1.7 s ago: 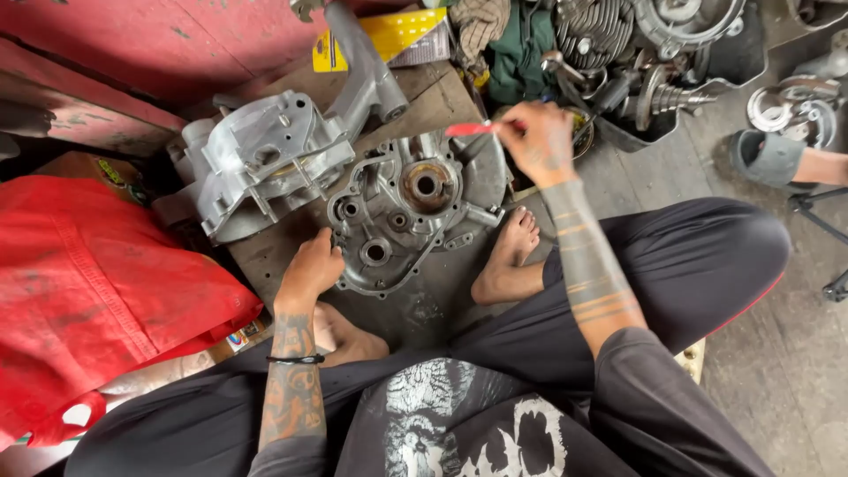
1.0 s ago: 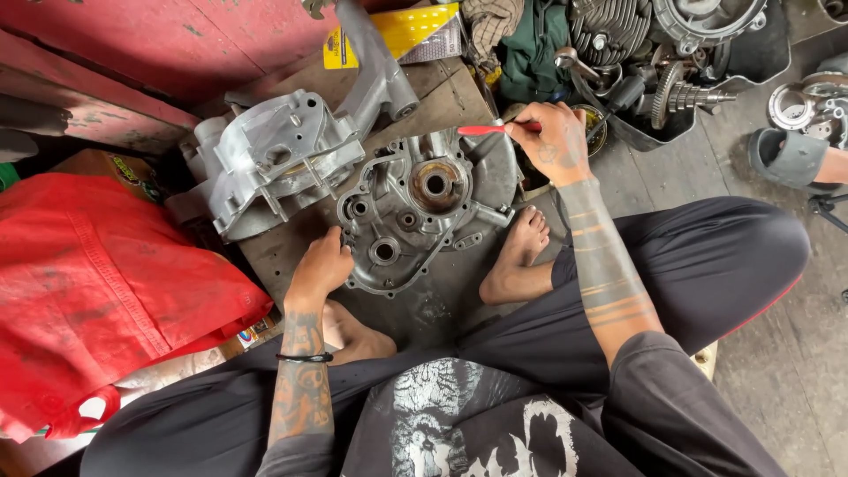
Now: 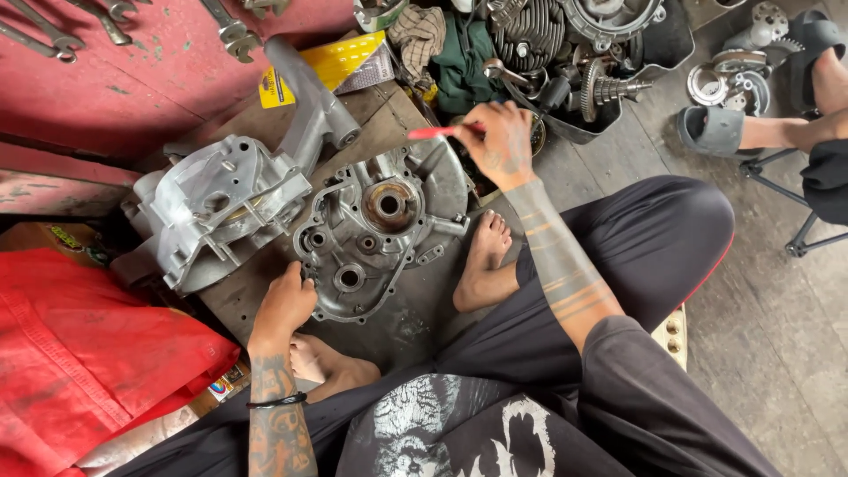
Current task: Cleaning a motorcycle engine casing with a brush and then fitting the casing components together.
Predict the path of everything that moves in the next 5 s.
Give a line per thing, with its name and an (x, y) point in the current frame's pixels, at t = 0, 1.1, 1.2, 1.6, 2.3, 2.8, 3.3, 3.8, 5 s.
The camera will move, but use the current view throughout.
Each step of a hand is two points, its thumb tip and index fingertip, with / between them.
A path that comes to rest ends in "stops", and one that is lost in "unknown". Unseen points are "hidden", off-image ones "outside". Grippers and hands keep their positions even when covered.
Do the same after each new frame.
red-handled brush: (441, 131) (422, 165) (430, 146) (432, 139) (421, 150) (420, 155) (431, 147) (437, 134) (421, 152)
left hand: (309, 283)/(295, 267) (317, 284)/(301, 269) (322, 286)/(307, 271) (314, 352)/(326, 359) (276, 361)/(279, 362) (304, 302)/(273, 272) (321, 294)/(303, 274) (317, 294)/(298, 278) (295, 348)/(295, 345)
right hand: (453, 138)/(463, 133) (437, 166)/(443, 155) (451, 147)/(457, 140) (448, 140)/(457, 133) (437, 150)/(446, 142) (438, 152)/(444, 148) (448, 147)/(454, 143) (452, 136)/(461, 131) (436, 158)/(443, 149)

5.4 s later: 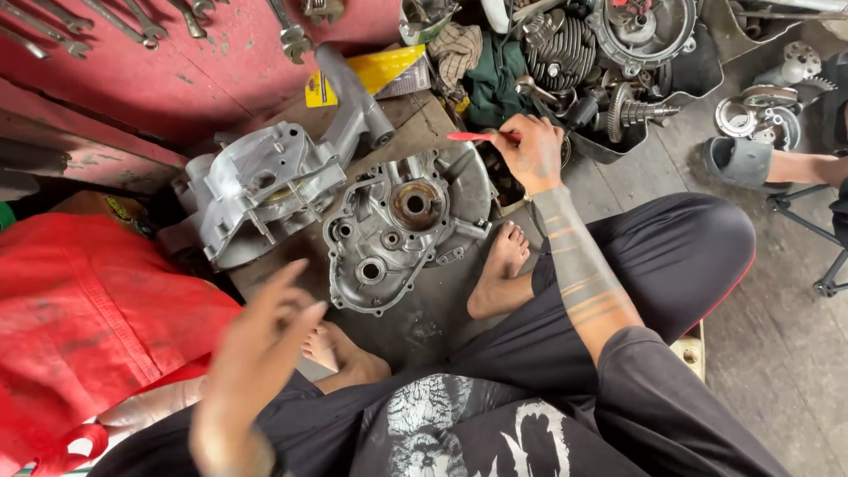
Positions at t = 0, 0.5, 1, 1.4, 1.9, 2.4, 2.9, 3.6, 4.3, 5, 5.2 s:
red-handled brush: (478, 136) (470, 144) (473, 147) (475, 157) (471, 163) (482, 151) (491, 144) (490, 146) (475, 146) (499, 136) (485, 148)
left hand: (303, 308)/(300, 281) (356, 265)/(332, 248) (346, 267)/(334, 251) (350, 267)/(338, 251) (349, 269)/(337, 253) (351, 270)/(339, 254) (349, 269)/(337, 252) (346, 266)/(333, 250) (347, 264)/(333, 248) (348, 266)/(340, 253) (349, 266)/(342, 258)
right hand: (488, 144)/(498, 141) (485, 148)/(494, 141) (488, 150)/(497, 142) (490, 155)/(501, 152) (489, 158)/(497, 153) (495, 153)/(505, 147) (504, 146)/(517, 143) (506, 150)/(516, 147) (485, 157)/(495, 151) (503, 144)/(515, 140) (498, 150)/(508, 147)

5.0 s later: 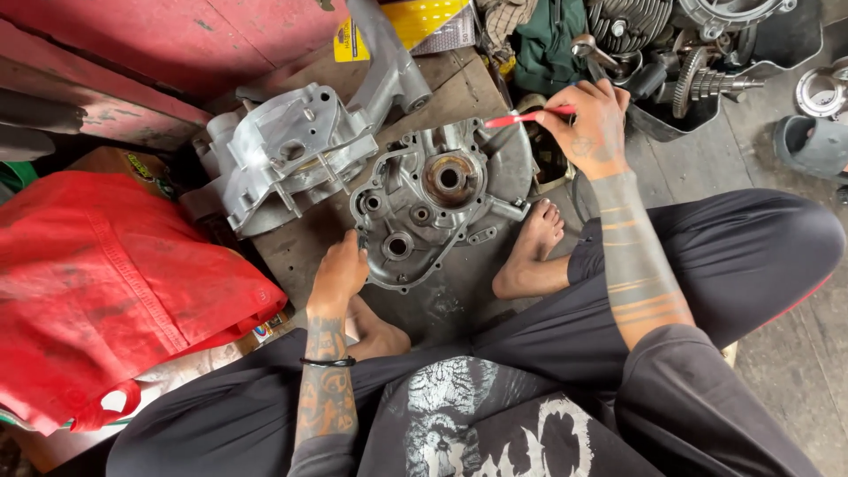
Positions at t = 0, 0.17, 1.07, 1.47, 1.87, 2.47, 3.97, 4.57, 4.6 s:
red-handled brush: (522, 118) (507, 130) (503, 156) (498, 131) (463, 135) (436, 172) (447, 128) (451, 127) (442, 138)
right hand: (527, 127)/(540, 122) (520, 134)/(532, 130) (522, 145)/(530, 137) (515, 135)/(522, 127) (477, 144)/(483, 135) (452, 161)/(466, 155) (456, 126)/(476, 121) (460, 129)/(478, 123) (455, 137)/(472, 131)

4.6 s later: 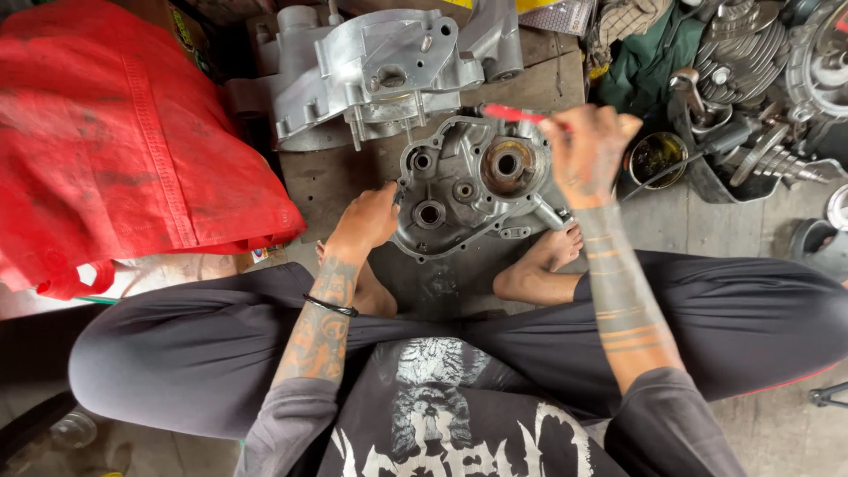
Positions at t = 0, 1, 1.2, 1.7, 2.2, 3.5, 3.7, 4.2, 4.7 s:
red-handled brush: (522, 117) (431, 176) (427, 176) (422, 204) (421, 236) (576, 217) (571, 219) (592, 189) (637, 147)
left hand: (395, 206)/(392, 184) (394, 225)/(385, 206) (386, 227)/(378, 209) (370, 224)/(363, 204) (373, 219)/(370, 203) (377, 230)/(366, 205) (378, 231)/(366, 204) (373, 232)/(359, 199) (368, 229)/(365, 207)
right hand: (537, 121)/(556, 121) (459, 164)/(462, 169) (449, 171)/(454, 177) (447, 198)/(450, 203) (444, 226)/(451, 227) (593, 232)/(597, 230) (602, 225)/(604, 225) (606, 204)/(610, 202) (653, 167)/(655, 168)

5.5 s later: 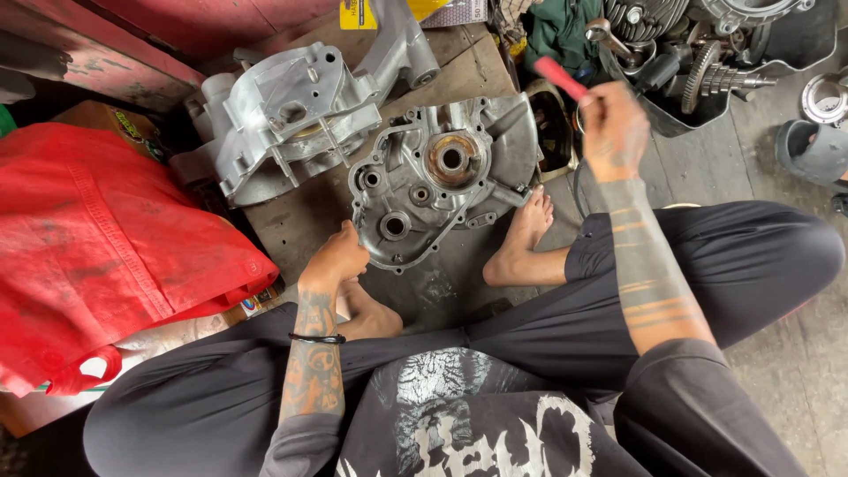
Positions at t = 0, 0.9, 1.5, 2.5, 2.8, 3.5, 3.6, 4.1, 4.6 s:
red-handled brush: (567, 83) (517, 150) (542, 112) (454, 108) (408, 146) (381, 183) (375, 220) (381, 246) (418, 238)
left hand: (361, 253)/(343, 227) (352, 254)/(338, 226) (352, 249)/(343, 225) (367, 241)/(350, 221) (372, 237)/(349, 220) (348, 257)/(325, 231) (334, 255)/(318, 228) (323, 246)/(317, 224) (351, 246)/(335, 228)
right hand: (581, 106)/(584, 106) (542, 158)/(545, 157) (547, 133)/(549, 131) (471, 126)/(472, 120) (428, 162)/(428, 157) (403, 198)/(400, 194) (400, 213)/(398, 210) (403, 234)/(399, 232) (436, 222)/(439, 224)

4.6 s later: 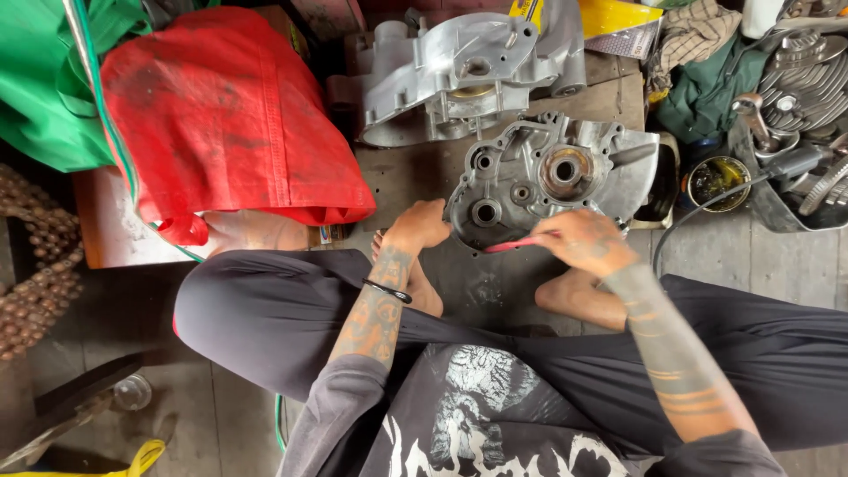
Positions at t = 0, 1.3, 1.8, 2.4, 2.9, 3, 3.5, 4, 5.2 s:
red-handled brush: (517, 244) (627, 230) (678, 223) (641, 242) (630, 223) (686, 200) (706, 188) (694, 181) (646, 163)
left hand: (451, 225)/(438, 204) (443, 231)/(441, 225) (446, 236)/(434, 208) (443, 237)/(431, 208) (442, 239)/(430, 211) (442, 238)/(430, 211) (443, 237)/(431, 209) (453, 244)/(439, 213) (448, 239)/(435, 209)
right hand: (543, 237)/(540, 240) (667, 232)/(673, 228) (696, 238)/(705, 238) (681, 244)/(684, 243) (665, 225)/(670, 224) (690, 215)/(694, 216) (711, 202)/(720, 205) (705, 189)/(711, 194) (662, 183)/(662, 179)

